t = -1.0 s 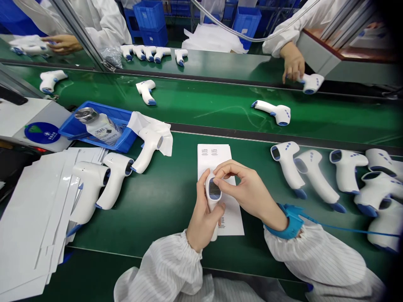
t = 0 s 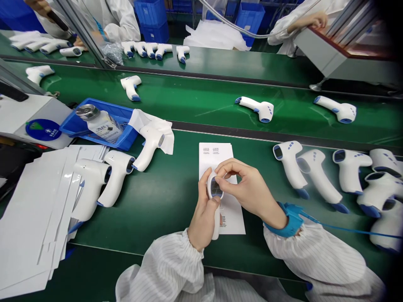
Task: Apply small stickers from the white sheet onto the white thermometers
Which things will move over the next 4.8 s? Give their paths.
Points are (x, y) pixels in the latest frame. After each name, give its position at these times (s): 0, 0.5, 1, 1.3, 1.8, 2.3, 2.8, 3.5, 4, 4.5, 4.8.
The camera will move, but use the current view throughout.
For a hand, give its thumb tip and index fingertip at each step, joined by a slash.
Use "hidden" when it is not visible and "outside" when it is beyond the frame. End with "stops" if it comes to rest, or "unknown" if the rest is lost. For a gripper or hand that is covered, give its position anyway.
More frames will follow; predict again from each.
white and blue infrared thermometer: (215, 197) (215, 197) (214, 196) (213, 197) (205, 181) (200, 185) (204, 198) (177, 176) (146, 167) (198, 128) (230, 105)
white and blue infrared thermometer: (258, 108) (258, 108) (258, 108) (258, 108) (258, 108) (258, 108) (258, 108) (258, 108) (189, 96) (261, 130) (269, 156)
left hand: (215, 194)/(208, 169) (215, 194)/(207, 171) (215, 193)/(207, 171) (212, 181)/(213, 172) (206, 177)/(204, 165) (196, 173)/(197, 162) (214, 207)/(203, 164) (193, 186)/(171, 148) (157, 157)/(143, 140) (206, 151)/(191, 98) (230, 136)/(220, 78)
right hand: (219, 179)/(219, 181) (217, 178)/(219, 182) (219, 180)/(219, 182) (217, 179)/(218, 182) (217, 178)/(221, 183) (209, 188)/(216, 178) (209, 167)/(205, 170) (193, 116)/(203, 108) (198, 107)/(204, 96) (261, 136)/(263, 114) (273, 164)/(271, 139)

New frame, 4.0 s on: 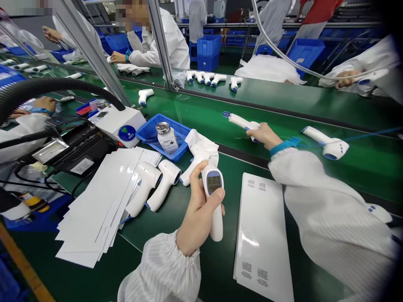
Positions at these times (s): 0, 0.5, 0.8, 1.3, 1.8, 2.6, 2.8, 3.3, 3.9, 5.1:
white and blue infrared thermometer: (214, 195) (268, 177) (301, 167) (255, 168) (216, 192) (210, 201) stops
white and blue infrared thermometer: (246, 125) (342, 184) (345, 218) (389, 283) stops
white and blue infrared thermometer: (328, 143) (328, 143) (328, 143) (328, 143) (285, 122) (268, 229) (277, 264) (282, 277) (301, 264) hidden
left hand: (220, 185)/(206, 163) (279, 197)/(270, 140) (312, 189)/(311, 128) (264, 179)/(258, 152) (213, 185)/(207, 162) (269, 218)/(245, 184) (270, 244)/(249, 205) (270, 253)/(252, 213) (280, 254)/(263, 206) unknown
right hand: (249, 136)/(257, 125) (336, 191)/(341, 164) (350, 231)/(348, 195) (344, 206)/(323, 184) (280, 134)/(280, 126) (334, 274)/(325, 254) (283, 275)/(272, 274) (271, 296)/outside (285, 230)/(288, 233) (285, 227)/(285, 230)

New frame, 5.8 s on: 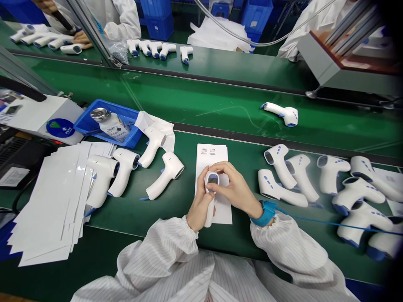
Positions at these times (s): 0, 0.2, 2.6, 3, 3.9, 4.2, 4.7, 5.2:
white and blue infrared thermometer: (211, 191) (212, 193) (177, 65) stops
white and blue infrared thermometer: (283, 113) (283, 113) (202, 165) stops
left hand: (213, 188)/(206, 168) (216, 194)/(208, 168) (209, 159)/(198, 143) (210, 156)/(200, 142) (210, 163)/(201, 142) (210, 163)/(200, 142) (204, 158)/(199, 145) (204, 152)/(204, 144)
right hand: (210, 181)/(210, 172) (214, 171)/(211, 173) (214, 146)/(211, 149) (216, 172)/(215, 174) (208, 147)/(208, 149) stops

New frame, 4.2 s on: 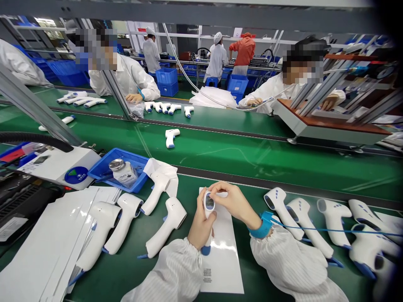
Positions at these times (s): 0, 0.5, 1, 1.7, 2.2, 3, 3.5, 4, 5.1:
left hand: (214, 210)/(203, 187) (208, 205)/(202, 190) (207, 199)/(207, 190) (218, 222)/(212, 193) (217, 228)/(209, 191) (209, 204)/(200, 184) (215, 223)/(205, 185) (214, 230)/(206, 184) (216, 230)/(206, 184)
right hand: (212, 195)/(212, 198) (211, 195)/(211, 197) (211, 194)/(211, 197) (216, 193)/(212, 195) (213, 213)/(208, 189) (217, 206)/(217, 190) (214, 203)/(217, 201) (211, 206)/(216, 197) (214, 202)/(219, 196)

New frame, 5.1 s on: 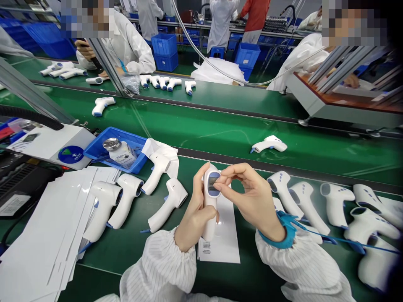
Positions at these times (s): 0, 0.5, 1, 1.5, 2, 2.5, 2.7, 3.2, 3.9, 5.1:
white and blue infrared thermometer: (212, 195) (211, 195) (214, 199) (197, 178) (200, 114) stops
white and blue infrared thermometer: (269, 144) (269, 144) (269, 144) (269, 144) (231, 139) (229, 137) (195, 155) (196, 166) (198, 180) (203, 193)
left hand: (217, 212)/(208, 166) (216, 191)/(206, 166) (217, 193)/(211, 169) (202, 180)/(190, 156) (191, 182)/(189, 169) (193, 184)/(192, 174) (193, 174)/(185, 163) unknown
right hand: (216, 184)/(223, 179) (218, 183)/(222, 177) (216, 175)/(221, 167) (200, 199)/(201, 181) (233, 136)/(246, 130) (216, 141)/(219, 136) (199, 168)/(204, 159) (214, 174)/(210, 176) (207, 173)/(206, 176) (216, 205)/(218, 206)

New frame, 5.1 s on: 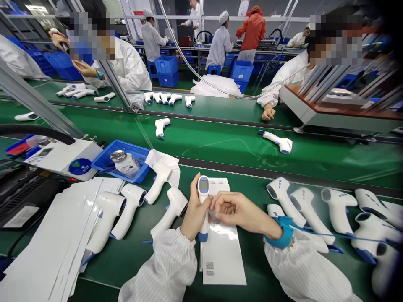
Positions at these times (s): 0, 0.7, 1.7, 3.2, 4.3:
white and blue infrared thermometer: (203, 200) (214, 211) hidden (206, 199) (193, 139)
white and blue infrared thermometer: (279, 142) (279, 142) (279, 142) (279, 142) (216, 211)
left hand: (212, 195)/(197, 175) (221, 208)/(209, 186) unknown
right hand: (217, 211)/(219, 213) (218, 195)/(218, 198) (218, 194)/(218, 196) (207, 210)/(203, 194) (219, 203)/(211, 187)

